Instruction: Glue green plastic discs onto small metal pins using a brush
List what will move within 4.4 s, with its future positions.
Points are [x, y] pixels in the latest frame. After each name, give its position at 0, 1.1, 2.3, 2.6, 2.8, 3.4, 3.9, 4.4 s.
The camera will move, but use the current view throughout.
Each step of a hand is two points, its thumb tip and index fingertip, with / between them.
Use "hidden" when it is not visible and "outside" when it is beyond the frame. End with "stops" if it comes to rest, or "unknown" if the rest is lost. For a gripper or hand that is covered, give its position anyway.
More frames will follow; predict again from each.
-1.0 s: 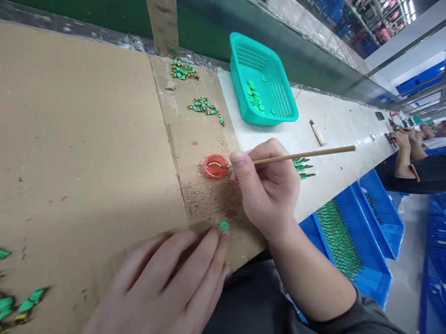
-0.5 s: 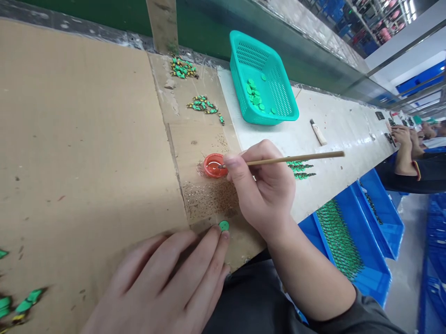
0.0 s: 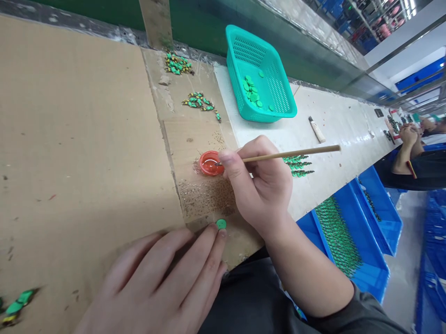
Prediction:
thin wooden glue brush: [277, 155] [304, 235] [309, 257] [305, 256] [305, 253] [341, 177] [259, 120] [302, 124]
left hand: [213, 275]/[220, 256] [210, 285]/[222, 256] [201, 297]/[225, 255] [200, 297]/[226, 255] [200, 299]/[225, 255] [211, 281]/[225, 251] [215, 269]/[228, 241] [212, 275]/[226, 245]
right hand: [222, 153]/[237, 179] [244, 216]/[250, 230] [245, 241]/[258, 263] [240, 238]/[254, 261] [237, 239]/[252, 260] [262, 174]/[264, 185] [210, 134]/[237, 163] [230, 140]/[245, 171]

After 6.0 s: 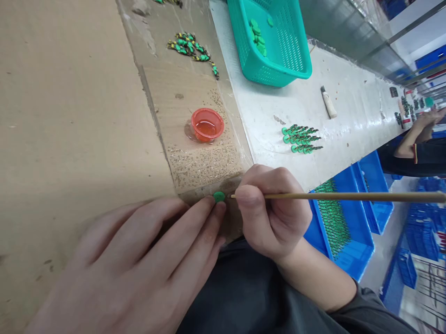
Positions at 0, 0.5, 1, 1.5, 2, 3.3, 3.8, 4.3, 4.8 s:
thin wooden glue brush: [333, 196] [323, 195] [321, 252] [382, 262] [335, 252] hidden outside [321, 248] [282, 156]
small green and gold pin figure: hidden hidden hidden hidden hidden hidden hidden [201, 228] [219, 203]
left hand: [190, 262]/[227, 224] [189, 261]/[225, 231] [189, 252]/[221, 228] [212, 236]/[223, 213] [231, 208]/[225, 210] unknown
right hand: [237, 193]/[249, 215] [235, 192]/[247, 213] [241, 219]/[235, 223] [280, 220]/[267, 218] [296, 235]/[281, 233] unknown

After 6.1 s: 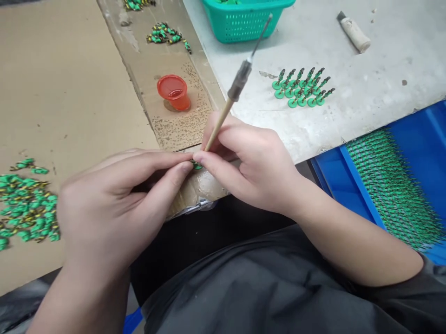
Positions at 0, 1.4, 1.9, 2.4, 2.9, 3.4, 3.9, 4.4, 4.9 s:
thin wooden glue brush: [236, 91] [194, 111] [262, 103] [237, 101] [238, 104] [181, 71] [284, 108] [275, 120] [274, 122]
left hand: [184, 167]/[189, 160] [182, 170]/[188, 162] [195, 167]/[194, 159] [190, 167]/[196, 164] [190, 167]/[194, 166] [191, 165]/[196, 165] [195, 163]/[193, 165] unknown
right hand: [194, 152]/[205, 165] [188, 161]/[190, 171] [211, 152]/[214, 166] [200, 156]/[198, 169] [201, 157]/[200, 171] [193, 149]/[202, 157] [241, 136]/[244, 140] [234, 142]/[243, 148] [233, 145]/[239, 151]

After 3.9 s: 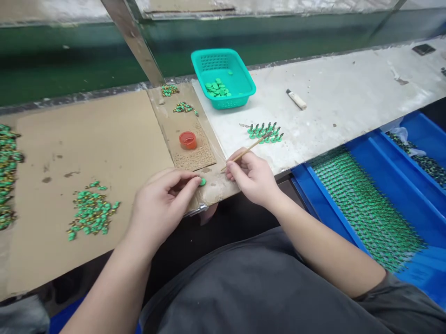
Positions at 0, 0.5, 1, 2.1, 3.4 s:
thin wooden glue brush: [249, 148] [243, 155] [242, 156] [232, 158] [296, 176]
green plastic disc: [203, 182] [166, 239] [161, 236] [212, 182] hidden
small green and gold pin figure: [199, 179] [159, 224] [153, 224] [209, 181] hidden
left hand: [199, 180]/[197, 183] [155, 213]/[164, 236] [142, 209]/[146, 238] [206, 183]/[208, 182] [250, 148]/[239, 149]
right hand: [225, 164]/[228, 166] [220, 168]/[228, 171] [220, 169]/[225, 173] [212, 179]/[214, 186] [278, 183]/[274, 188]

